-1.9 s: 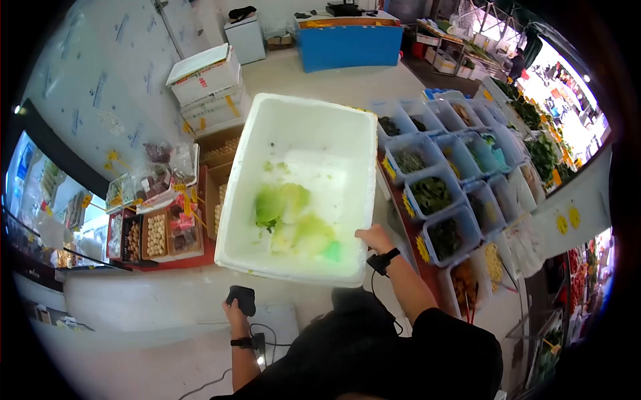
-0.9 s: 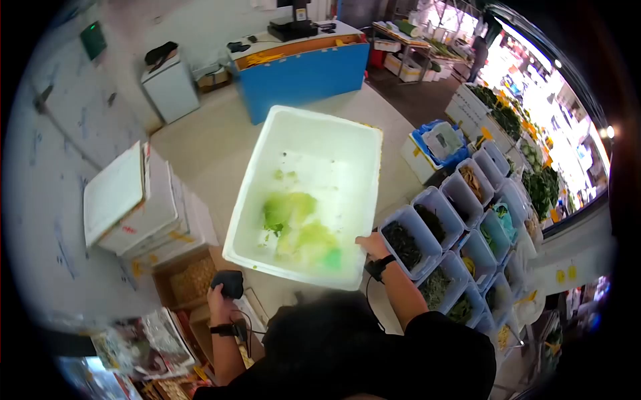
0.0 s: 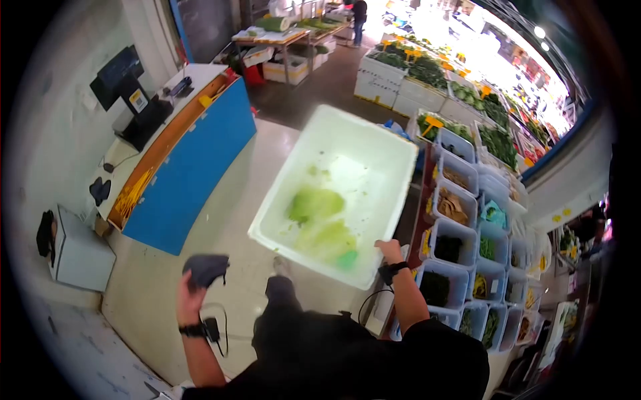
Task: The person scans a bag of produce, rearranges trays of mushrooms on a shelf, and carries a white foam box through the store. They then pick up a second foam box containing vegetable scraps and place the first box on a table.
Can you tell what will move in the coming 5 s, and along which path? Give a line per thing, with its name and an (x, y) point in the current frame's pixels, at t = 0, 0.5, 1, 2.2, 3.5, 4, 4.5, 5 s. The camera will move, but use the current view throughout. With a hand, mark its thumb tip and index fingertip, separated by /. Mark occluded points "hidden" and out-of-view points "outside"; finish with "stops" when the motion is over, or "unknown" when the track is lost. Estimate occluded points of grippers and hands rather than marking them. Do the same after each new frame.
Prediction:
white foam box with yellow printed tape: (335, 196) (352, 135) (348, 88) (315, 47) (327, 63) (326, 80) (326, 70) (326, 70)
dark grey pouch: (206, 269) (220, 168) (230, 108) (211, 76) (229, 60) stops
left hand: (189, 270)/(196, 262) (210, 145)/(218, 145) (222, 90)/(228, 91) (211, 71)/(206, 76) (280, 43)/(281, 44) (298, 61)/(299, 63) (314, 30)/(315, 30) (315, 5)/(314, 4)
right hand: (376, 242)/(376, 243) (383, 173)/(386, 179) (369, 114)/(370, 119) (329, 57)/(331, 61) (335, 73)/(338, 76) (335, 89)/(336, 91) (336, 76)/(337, 78) (345, 71)/(344, 73)

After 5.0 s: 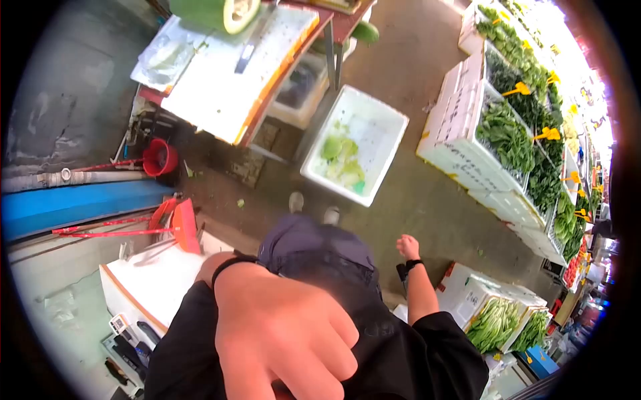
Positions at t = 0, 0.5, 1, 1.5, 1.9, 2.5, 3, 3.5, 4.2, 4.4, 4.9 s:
right hand: (403, 237)/(401, 235) (401, 196)/(398, 190) (408, 202)/(405, 195) (484, 233)/(485, 221) unknown

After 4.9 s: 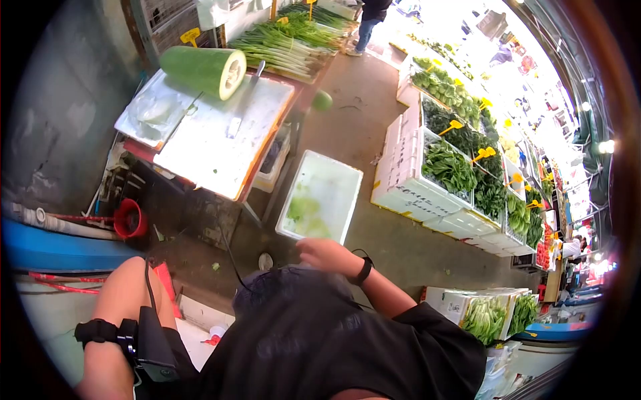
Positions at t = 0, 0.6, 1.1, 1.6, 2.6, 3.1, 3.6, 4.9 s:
right hand: (305, 257)/(300, 247) (272, 245)/(270, 235) (270, 241)/(269, 230) (409, 370)/(422, 330) (512, 265)/(502, 245) (512, 243)/(497, 227) (485, 187)/(469, 195) (353, 230)/(354, 226)

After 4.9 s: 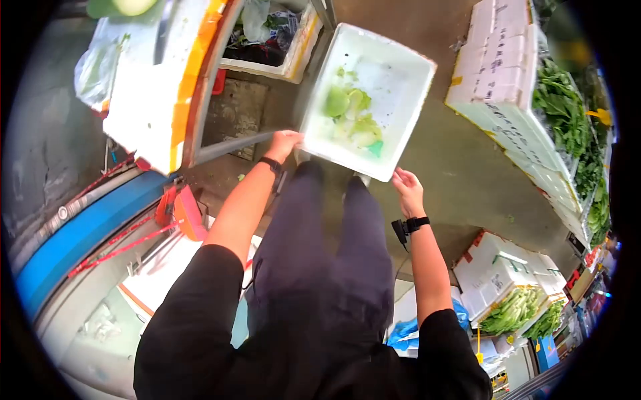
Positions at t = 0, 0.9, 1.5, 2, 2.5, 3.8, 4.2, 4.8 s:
white foam box with yellow printed tape: (367, 102) (382, 137) (421, 165) (436, 181) (441, 216) (455, 175) (414, 107) (404, 64)
foam box of bags and vegetable scraps: (268, 38) (272, 40) (271, 37) (282, 53) (337, 82) (277, 114) stops
left hand: (299, 131)/(301, 137) (288, 65)/(285, 68) (280, 75)/(275, 74) (296, 106)/(294, 100) (379, 132)/(372, 128) (336, 172)/(332, 130) (248, 174)/(222, 124) (289, 72)/(299, 18)
right hand: (396, 183)/(401, 174) (392, 197)/(390, 200) (409, 230)/(406, 230) (413, 250)/(411, 250) (406, 278)/(403, 277) (508, 286)/(510, 279) (534, 217)/(553, 202) (545, 163)/(557, 130)

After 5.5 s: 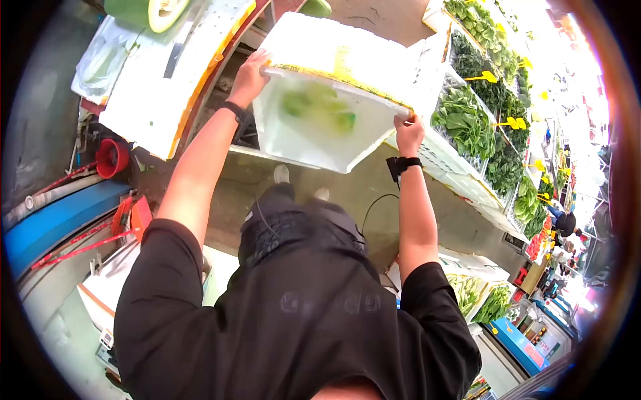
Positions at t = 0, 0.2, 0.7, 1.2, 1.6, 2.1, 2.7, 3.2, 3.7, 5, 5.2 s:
white foam box with yellow printed tape: (334, 92) (331, 93) (330, 93) (333, 101) (332, 111) (304, 117) (285, 132) (281, 138) (284, 141) stops
left hand: (266, 71)/(273, 52) (268, 68)/(276, 50) (319, 95)/(316, 94) (362, 109)/(351, 103) (363, 151)/(348, 137) (330, 175)/(313, 164) (313, 177)/(291, 181) (312, 176)/(290, 183) (307, 183)/(286, 184) (307, 189)/(287, 188) (309, 190)/(289, 189)
right hand: (400, 115)/(408, 117) (395, 123)/(405, 125) (387, 135)/(401, 133) (403, 151)/(396, 143) (415, 97)/(414, 92) (380, 109)/(384, 88) (358, 118)/(364, 91) (355, 117)/(358, 95) (362, 127)/(366, 108) (363, 137)/(370, 117) (367, 139)/(373, 120)

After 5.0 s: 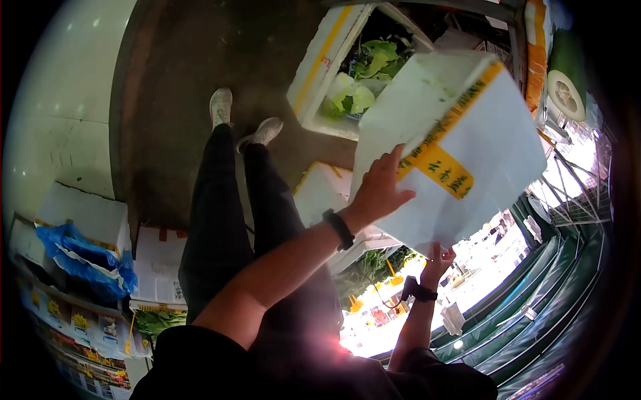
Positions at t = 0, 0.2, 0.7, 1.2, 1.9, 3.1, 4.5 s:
white foam box with yellow printed tape: (448, 150) (452, 151) (455, 150) (456, 157) (454, 156) (437, 167) (351, 95)
left hand: (413, 195)/(401, 147) (410, 198)/(398, 150) (406, 197)/(394, 151) (404, 206)/(393, 159) (395, 204)/(384, 158) (411, 227)/(412, 193) (277, 80)/(285, 89)
right hand: (439, 244)/(448, 243) (439, 248)/(449, 249) (436, 248)/(448, 247) (436, 252)/(446, 250) (430, 253)/(442, 251) (453, 253)/(444, 245) (448, 170)/(452, 173)

